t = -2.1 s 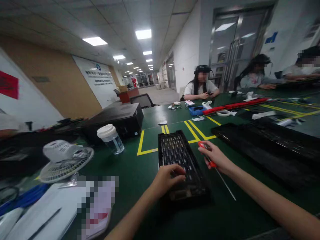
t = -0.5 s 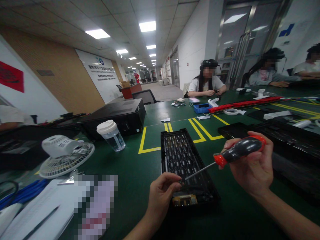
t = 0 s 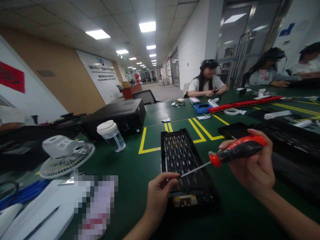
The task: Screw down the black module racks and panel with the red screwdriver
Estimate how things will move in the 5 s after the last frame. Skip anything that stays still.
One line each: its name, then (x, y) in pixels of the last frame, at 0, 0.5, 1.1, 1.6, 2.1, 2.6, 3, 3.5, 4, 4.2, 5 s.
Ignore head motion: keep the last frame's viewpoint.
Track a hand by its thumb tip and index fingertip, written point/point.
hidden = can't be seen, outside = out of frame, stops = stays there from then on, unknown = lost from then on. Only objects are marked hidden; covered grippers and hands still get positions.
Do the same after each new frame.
red and black screwdriver: (225, 155) (224, 156) (224, 154) (227, 149) (200, 159) (195, 164) (194, 165) (193, 168) (192, 168) (194, 165) (189, 167)
left hand: (164, 176)/(165, 175) (164, 174)/(167, 173) (154, 166)/(159, 161) (157, 171)/(163, 171) (153, 169)/(155, 162) (147, 166)/(149, 156) stops
right hand: (240, 150)/(240, 128) (236, 149)/(236, 126) (237, 148)/(239, 125) (231, 139)/(231, 117) (195, 151)/(189, 126) (189, 158)/(184, 133) (189, 160)/(183, 135) (189, 163)/(180, 138) (180, 168)/(180, 143) (177, 166)/(183, 145) (177, 160)/(167, 145)

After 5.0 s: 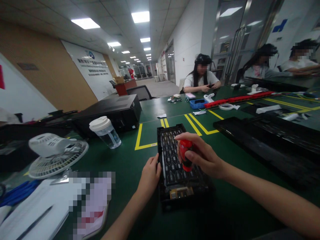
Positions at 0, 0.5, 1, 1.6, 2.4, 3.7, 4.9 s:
red and black screwdriver: (186, 157) (191, 161) (189, 157) (195, 153) (190, 157) (192, 155) (192, 157)
right hand: (174, 151)/(163, 137) (188, 154)/(167, 143) (182, 148)/(170, 137) (176, 159)/(181, 138) (181, 145)/(169, 138) (170, 157)/(178, 141) (177, 156)/(178, 144)

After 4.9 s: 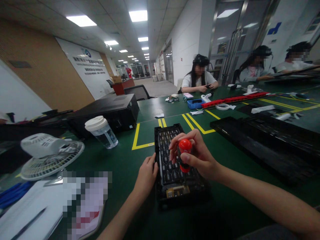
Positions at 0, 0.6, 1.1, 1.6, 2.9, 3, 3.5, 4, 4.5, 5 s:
right hand: (170, 154)/(171, 143) (164, 157)/(172, 142) (175, 142)/(162, 136) (173, 151)/(167, 139) (177, 142)/(161, 135) (176, 143)/(161, 137) (169, 152)/(173, 141) (175, 149)/(168, 134) (176, 142)/(164, 137) (172, 154)/(172, 142)

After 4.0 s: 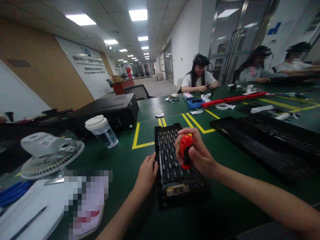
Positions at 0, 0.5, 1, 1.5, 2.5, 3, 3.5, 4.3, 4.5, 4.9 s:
right hand: (176, 147)/(168, 133) (176, 140)/(165, 136) (172, 152)/(172, 140) (167, 155)/(174, 139) (173, 149)/(170, 141) (168, 155)/(174, 142) (170, 151)/(171, 138) (176, 138)/(169, 138) (175, 142)/(171, 138) (173, 146)/(176, 139)

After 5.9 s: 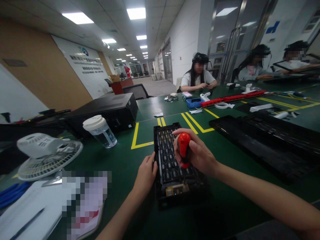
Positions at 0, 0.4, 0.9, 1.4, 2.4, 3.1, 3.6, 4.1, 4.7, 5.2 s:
red and black screwdriver: (185, 153) (183, 154) (186, 155) (186, 154) (190, 155) (185, 154) (186, 153) (186, 152) (184, 151) (198, 142)
left hand: (142, 158)/(142, 149) (142, 158)/(143, 149) (142, 158)/(143, 149) (142, 158)/(144, 149) (143, 158)/(143, 150) (143, 158)/(143, 149) (143, 158)/(143, 149) (143, 159)/(144, 149) (149, 159)/(152, 152) (159, 164)/(164, 161)
right hand: (175, 139)/(163, 131) (174, 143)/(163, 135) (173, 147)/(174, 138) (169, 152)/(175, 139) (163, 157)/(177, 142) (171, 148)/(165, 137) (168, 151)/(166, 137) (168, 148)/(167, 135) (162, 149)/(164, 129) (181, 128)/(180, 116)

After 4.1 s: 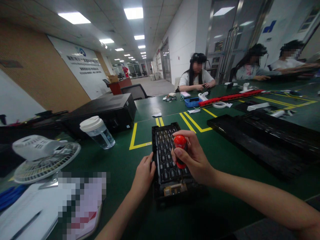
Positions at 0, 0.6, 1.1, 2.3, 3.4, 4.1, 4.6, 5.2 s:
red and black screwdriver: (180, 151) (179, 150) (192, 142) (202, 129) (201, 131) (198, 132) (196, 133) (176, 143)
left hand: (140, 159)/(141, 150) (147, 159)/(149, 152) (156, 164)/(162, 161) (161, 173)/(162, 169) (162, 173)/(160, 169) (164, 171)/(167, 172) (158, 172)/(165, 165) (140, 157)/(145, 152)
right hand: (162, 148)/(161, 135) (157, 149)/(159, 129) (175, 128)/(175, 116) (196, 111)/(199, 104) (202, 114)/(200, 103) (202, 107)/(192, 101) (201, 108)/(194, 104) (170, 126)/(165, 120)

